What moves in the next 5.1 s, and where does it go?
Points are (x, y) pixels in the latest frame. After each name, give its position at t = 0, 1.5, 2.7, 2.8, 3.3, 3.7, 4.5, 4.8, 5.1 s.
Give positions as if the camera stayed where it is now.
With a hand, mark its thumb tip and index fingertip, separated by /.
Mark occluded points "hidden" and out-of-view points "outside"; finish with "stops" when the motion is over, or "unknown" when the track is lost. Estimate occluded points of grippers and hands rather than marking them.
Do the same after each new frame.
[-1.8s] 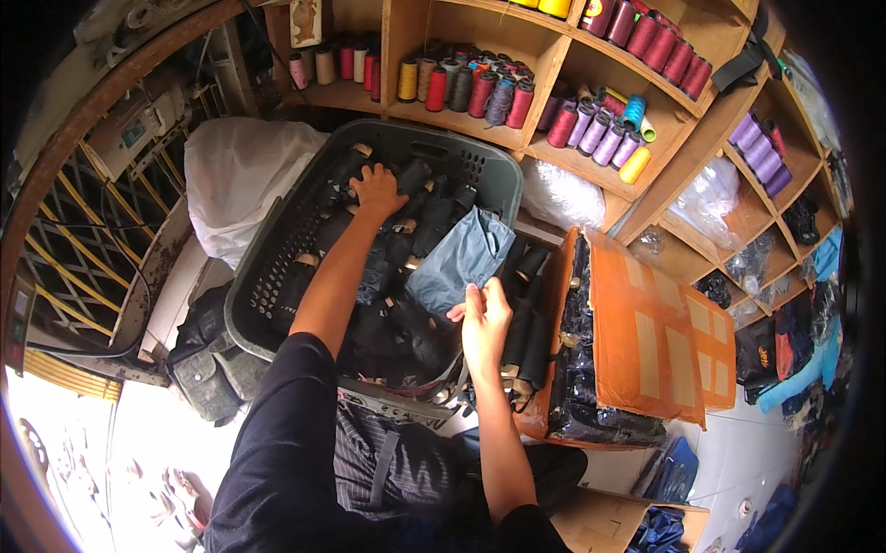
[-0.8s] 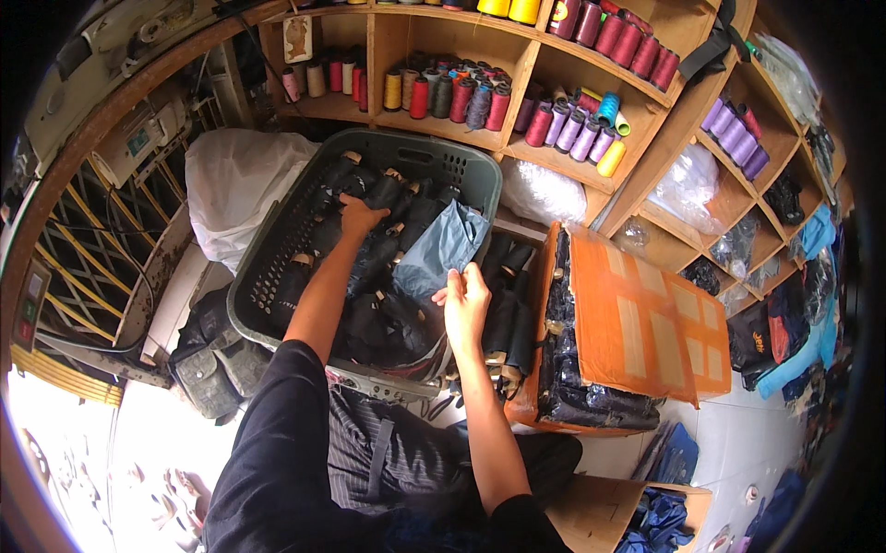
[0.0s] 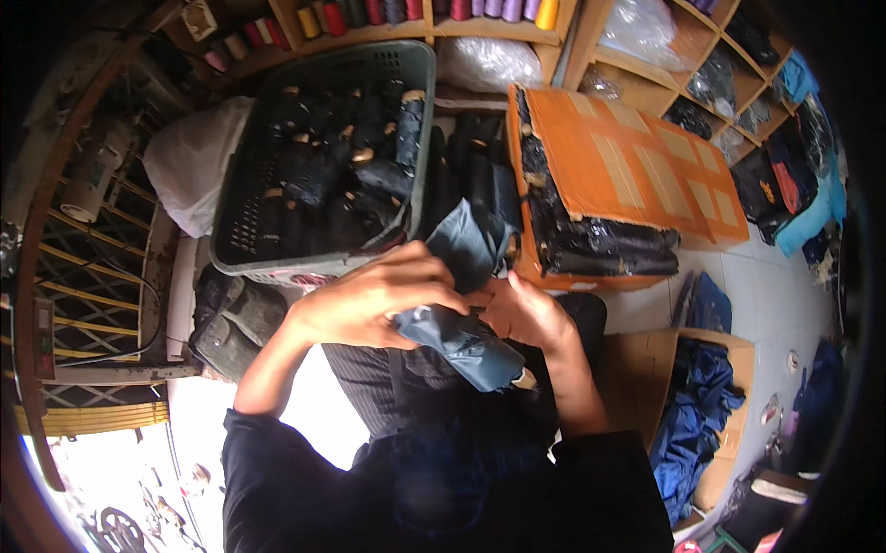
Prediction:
blue-grey folded umbrella: (464, 346) (505, 375) (549, 341) (551, 339) (534, 337) (525, 342) (532, 349) (528, 349) (523, 357)
blue-grey umbrella sleeve: (465, 246) (485, 315) (488, 317) (486, 322) (472, 325) (461, 323) (474, 329) (468, 338) (468, 345)
left hand: (412, 343)/(457, 306) (468, 314)/(462, 308) (450, 337)/(442, 330) (442, 341)/(441, 333) (424, 345)/(422, 336) (422, 335)/(414, 330) (443, 325)/(442, 309) (463, 318)/(459, 313) (468, 323)/(463, 317)
right hand: (507, 273)/(466, 293) (525, 408)/(503, 356) (568, 351)/(522, 313) (571, 347)/(523, 311) (555, 335)/(510, 314) (544, 338)/(501, 322) (554, 345)/(506, 331) (551, 354)/(495, 341) (538, 370)/(501, 340)

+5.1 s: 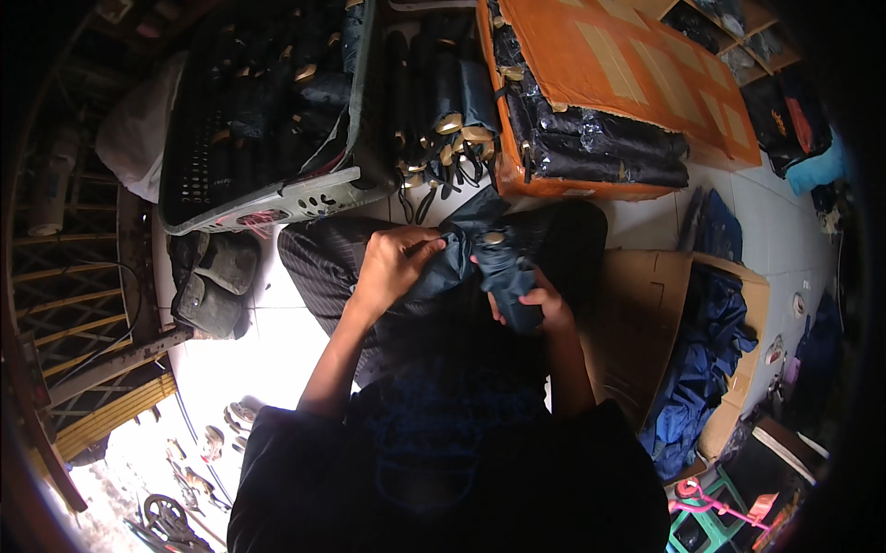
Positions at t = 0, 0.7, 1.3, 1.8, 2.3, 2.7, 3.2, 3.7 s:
blue-grey folded umbrella: (508, 279) (508, 284) (513, 253) (497, 260) (508, 271) (513, 273) (525, 268) (530, 260)
blue-grey umbrella sleeve: (442, 268) (420, 269) (445, 236) (455, 238) (452, 249) (463, 252) (477, 246) (479, 215)
left hand: (439, 243)/(434, 235) (414, 221)/(406, 220) (411, 253)/(414, 251) (431, 233)/(422, 231) (437, 229)/(437, 219) (462, 242)/(466, 224) (466, 257)/(467, 239) (458, 236)/(464, 227)
right hand: (526, 295)/(482, 259) (534, 296)/(473, 267) (532, 247)/(480, 227) (517, 255)/(468, 252) (528, 276)/(477, 251) (539, 282)/(483, 270) (556, 264)/(484, 240) (560, 262)/(491, 233)

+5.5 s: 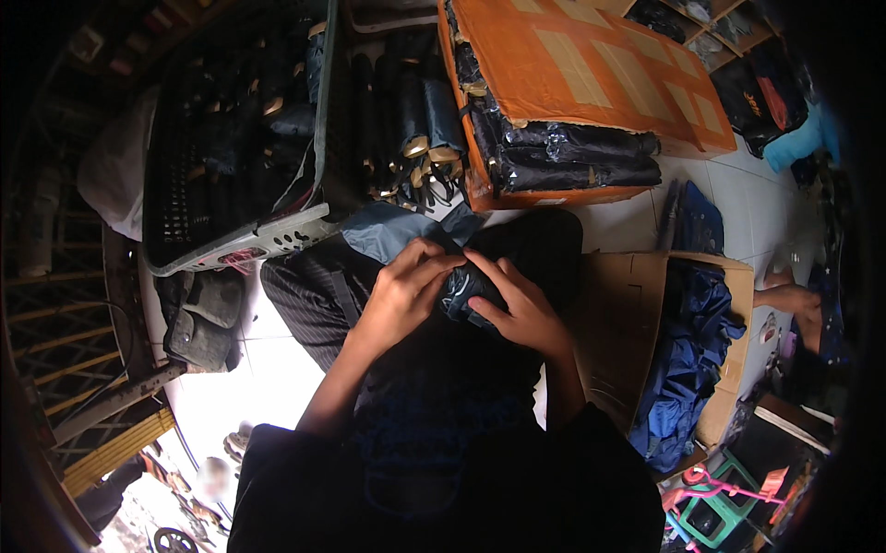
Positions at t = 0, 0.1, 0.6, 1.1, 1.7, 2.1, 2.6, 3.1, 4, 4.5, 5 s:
blue-grey folded umbrella: (468, 294) (468, 293) (454, 274) (447, 269) (450, 268) (456, 264) (453, 266) (458, 271) (446, 267) (441, 286) (441, 284)
blue-grey umbrella sleeve: (390, 231) (390, 225) (428, 173) (412, 181) (416, 175) (427, 189) (428, 181) (411, 212) (386, 207) (375, 184) (371, 188)
left hand: (443, 276)/(460, 260) (437, 276)/(454, 259) (416, 236)/(396, 220) (417, 236)/(433, 227) (414, 242)/(412, 228) (414, 245)/(415, 239) (426, 238)/(421, 213) (430, 264)/(434, 240) (420, 247)/(425, 231) (410, 227)/(417, 218) (395, 251)/(414, 219)
right hand: (473, 302)/(472, 253) (472, 299)/(473, 252) (461, 285)/(472, 238) (451, 282)/(463, 232) (452, 283)/(461, 232) unknown

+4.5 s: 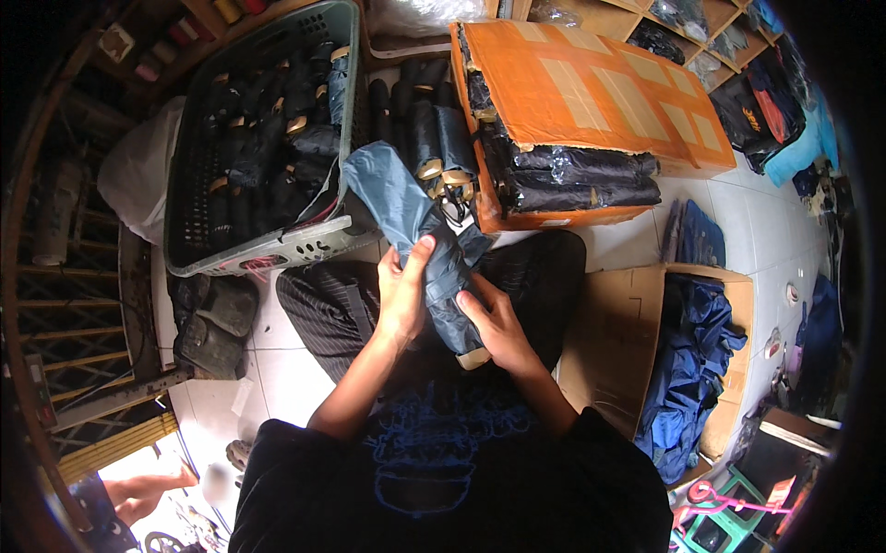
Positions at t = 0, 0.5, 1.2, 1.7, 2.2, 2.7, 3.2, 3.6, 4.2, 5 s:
blue-grey folded umbrella: (451, 297) (452, 293) (437, 287) (426, 274) (422, 266) (417, 232) (402, 230) (436, 180) (432, 101) (432, 86)
blue-grey umbrella sleeve: (393, 200) (389, 204) (370, 205) (371, 208) (394, 223) (402, 203) (396, 221) (436, 180) (432, 99) (430, 84)
blue-grey umbrella sleeve: (475, 246) (475, 246) (475, 246) (475, 246) (475, 246) (475, 246) (475, 246) (475, 246) (475, 246) (438, 269)
left hand: (424, 241)/(431, 234) (411, 261)/(428, 235) (407, 264)/(439, 222) (439, 264)/(442, 235) (445, 277)/(455, 253) (441, 237)/(447, 230) (418, 237)/(435, 225) (423, 249)/(436, 243) (406, 281)/(415, 276) (436, 259)/(436, 263)
right hand: (454, 298)/(449, 282) (465, 301)/(459, 282) (460, 296)/(446, 282) (452, 307)/(444, 288) (448, 298)/(448, 264) (446, 285)/(439, 287) (439, 286)/(433, 273) (452, 229)/(453, 224) (437, 114)/(438, 120) (452, 273)/(452, 262)

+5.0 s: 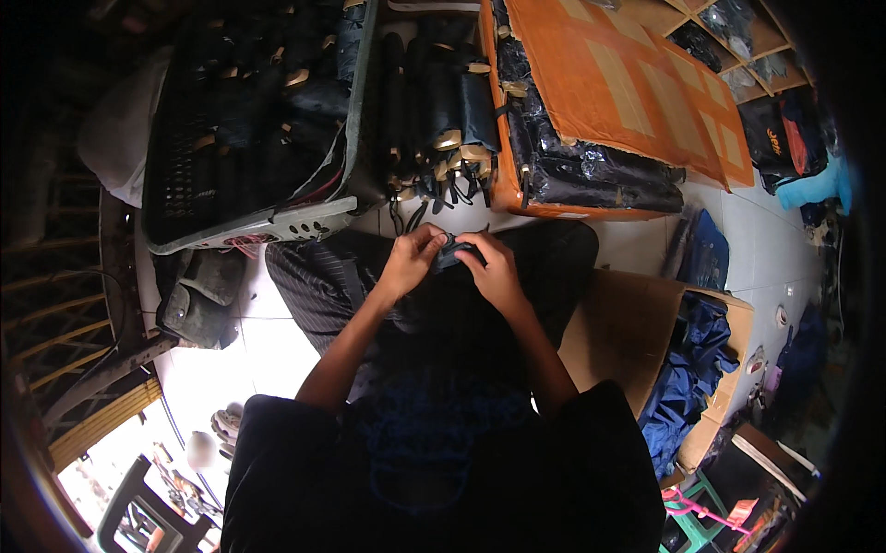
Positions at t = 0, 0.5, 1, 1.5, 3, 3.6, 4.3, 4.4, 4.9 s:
blue-grey umbrella sleeve: (448, 254) (425, 283) (424, 295) (393, 316) (436, 241) (521, 232) (475, 328) (472, 320) (458, 275)
blue-grey folded umbrella: hidden hidden hidden hidden (246, 76) (448, 277) (492, 308) (489, 310) (507, 291)
left hand: (444, 239)/(443, 242) (428, 242)/(423, 255) (423, 261)/(420, 253) (425, 273)/(418, 259) (211, 119)/(213, 100) (402, 293)/(412, 244) (441, 217)/(442, 210) (443, 229)/(446, 227) (428, 235)/(408, 210)
right hand: (460, 256)/(461, 245) (446, 259)/(455, 248) (449, 260)/(468, 246) (436, 264)/(450, 254) (502, 220)/(470, 212) (572, 213)/(475, 193) (518, 350)/(473, 318) (512, 352)/(472, 316) (529, 318)/(491, 300)

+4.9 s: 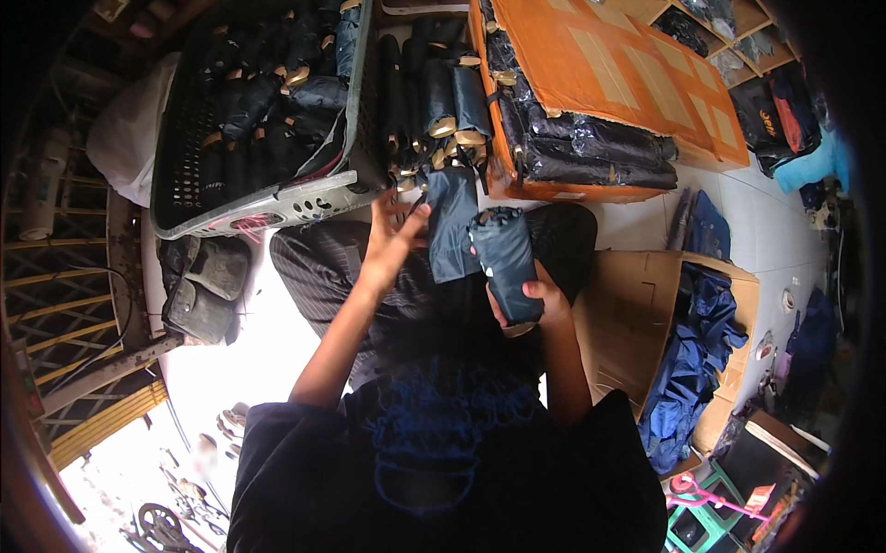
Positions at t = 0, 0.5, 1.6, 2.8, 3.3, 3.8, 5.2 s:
blue-grey umbrella sleeve: (451, 224) (468, 247) (481, 248) (440, 247) (457, 231) (442, 228) (453, 206)
blue-grey folded umbrella: (507, 265) (509, 261) (517, 306) (524, 308) (523, 307) (511, 302) (485, 291)
left hand: (427, 215)/(408, 194) (457, 278)/(455, 257) (471, 273)/(473, 267) (489, 277)/(490, 274) (496, 278)/(496, 274) (490, 278)/(470, 241) (465, 268)/(467, 229)
right hand: (530, 289)/(492, 276) (529, 259)/(488, 249) (529, 317)/(510, 299) (529, 315)/(513, 295) (534, 308)/(506, 294) (514, 318)/(496, 288) (511, 267)/(469, 282)

